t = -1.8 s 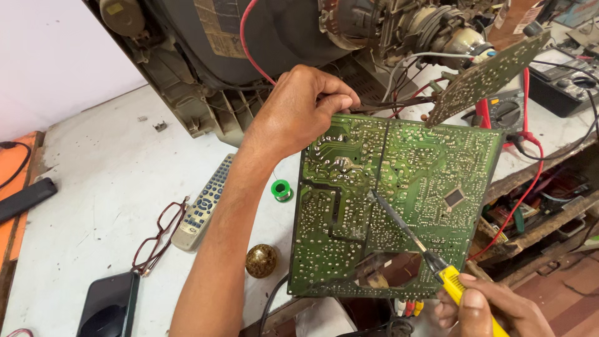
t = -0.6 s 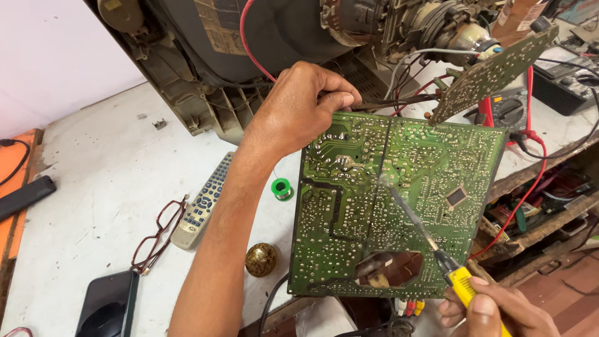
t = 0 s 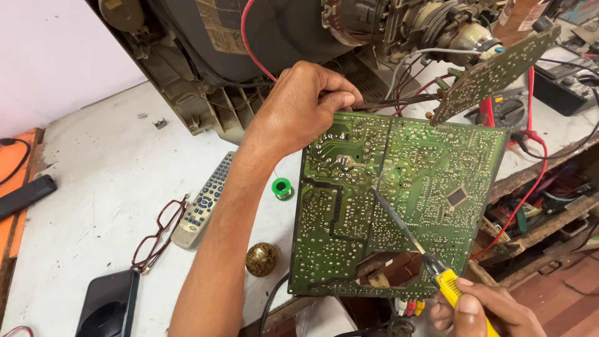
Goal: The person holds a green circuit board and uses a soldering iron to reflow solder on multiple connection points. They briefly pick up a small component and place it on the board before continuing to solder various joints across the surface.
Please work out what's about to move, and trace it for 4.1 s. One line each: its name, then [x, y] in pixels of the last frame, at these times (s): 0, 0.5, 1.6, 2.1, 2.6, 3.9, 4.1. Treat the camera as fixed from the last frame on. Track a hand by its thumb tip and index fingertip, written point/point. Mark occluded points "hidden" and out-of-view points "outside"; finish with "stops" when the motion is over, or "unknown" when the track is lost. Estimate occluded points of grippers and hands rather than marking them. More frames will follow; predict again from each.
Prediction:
right hand: [468, 295]/[461, 282] [471, 293]/[465, 281] [452, 292]/[457, 281] [445, 290]/[457, 282] [457, 300]/[469, 288] [451, 295]/[454, 283] [452, 294]/[455, 284]

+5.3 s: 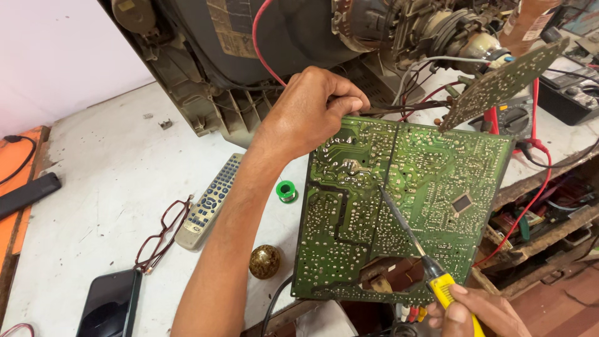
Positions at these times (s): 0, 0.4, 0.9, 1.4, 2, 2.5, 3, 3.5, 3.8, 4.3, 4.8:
yellow soldering iron: [437, 275] [413, 268] [409, 267] [401, 268] [403, 267] [403, 267] [399, 267] [397, 266] [399, 267] [396, 269] [402, 267]
right hand: [454, 303]/[460, 288] [432, 293]/[430, 281] [423, 291]/[425, 276] [412, 289]/[422, 279] [417, 288]/[418, 277] [418, 291]/[419, 280] [410, 291]/[411, 277] [408, 289]/[412, 275] [410, 292]/[412, 281] [411, 296]/[411, 282] [412, 299]/[412, 273]

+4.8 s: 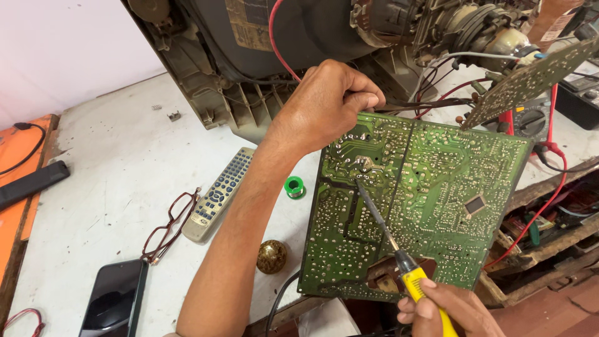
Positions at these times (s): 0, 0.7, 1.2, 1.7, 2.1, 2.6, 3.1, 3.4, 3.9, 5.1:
yellow soldering iron: [410, 270] [418, 268] [419, 266] [419, 266] [434, 258] [438, 253] [438, 254] [437, 255] [436, 256] [433, 258]
right hand: [420, 303]/[421, 277] [441, 293]/[433, 281] [443, 291]/[436, 276] [444, 292]/[436, 278] [471, 273]/[456, 266] [478, 262]/[457, 250] [477, 264]/[460, 256] [476, 266]/[459, 257] [473, 268]/[456, 259] [469, 269]/[456, 260]

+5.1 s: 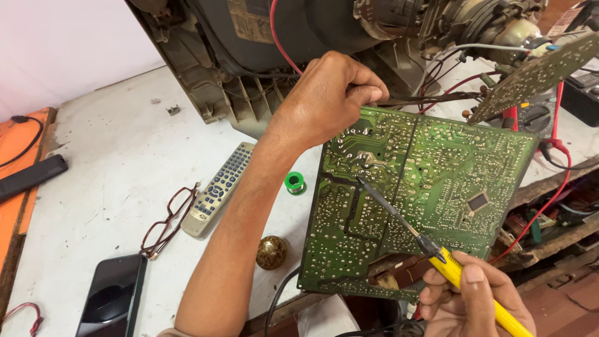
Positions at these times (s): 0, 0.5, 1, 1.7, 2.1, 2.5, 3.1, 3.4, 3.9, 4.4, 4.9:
yellow soldering iron: [438, 255] [435, 256] [435, 257] [430, 262] [427, 263] [427, 264] [427, 265] [438, 266] [414, 269] [399, 276] [408, 279]
right hand: [474, 266]/[462, 257] [470, 272]/[459, 265] [466, 274]/[458, 267] [456, 283]/[448, 268] [454, 288]/[445, 269] [450, 290]/[443, 273] [448, 290]/[440, 272] [459, 292]/[451, 278] [430, 298]/[434, 284] [402, 298]/[412, 293] [411, 299]/[417, 296]

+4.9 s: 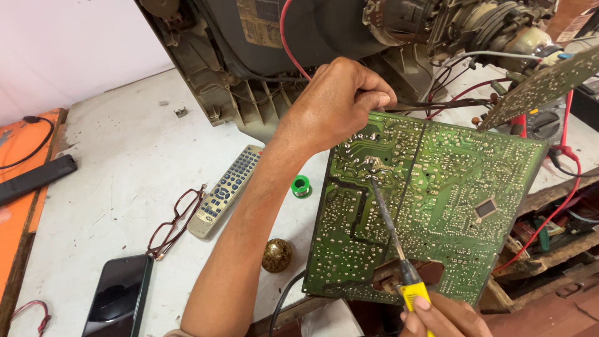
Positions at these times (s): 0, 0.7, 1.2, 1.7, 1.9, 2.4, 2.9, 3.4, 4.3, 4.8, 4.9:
yellow soldering iron: [412, 283] [455, 276] [503, 236] [449, 233] [436, 232] [426, 234] [419, 233] [415, 234] [422, 230] [421, 235] [414, 233]
left hand: [385, 96]/[391, 92] [376, 95]/[380, 82] [344, 109]/[353, 93] [343, 111]/[349, 95] stops
right hand: [414, 303]/[420, 300] [472, 288]/[453, 298] [554, 248]/[535, 235] [469, 261]/[462, 229] [450, 259]/[456, 241] [439, 255]/[446, 238] [427, 255]/[438, 236] [415, 256]/[426, 243] [427, 255]/[435, 231] [422, 258]/[434, 239] [419, 262]/[428, 238]

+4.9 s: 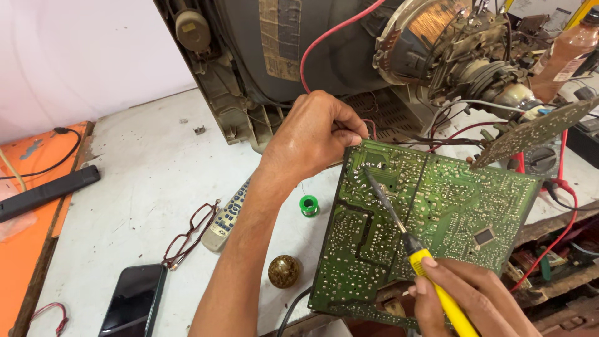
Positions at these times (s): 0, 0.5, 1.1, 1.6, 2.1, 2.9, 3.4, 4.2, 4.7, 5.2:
yellow soldering iron: [417, 252] [416, 247] [419, 250] [419, 249] [416, 248] [411, 250] [415, 257] [479, 264] [484, 253] [482, 245]
right hand: [421, 279]/[430, 257] [421, 268]/[428, 251] [423, 270]/[431, 252] [426, 268]/[433, 250] [422, 265]/[429, 249] [418, 270]/[426, 254] [418, 286]/[428, 263] [492, 281]/[506, 270] [504, 274]/[509, 262] [511, 263]/[508, 251]

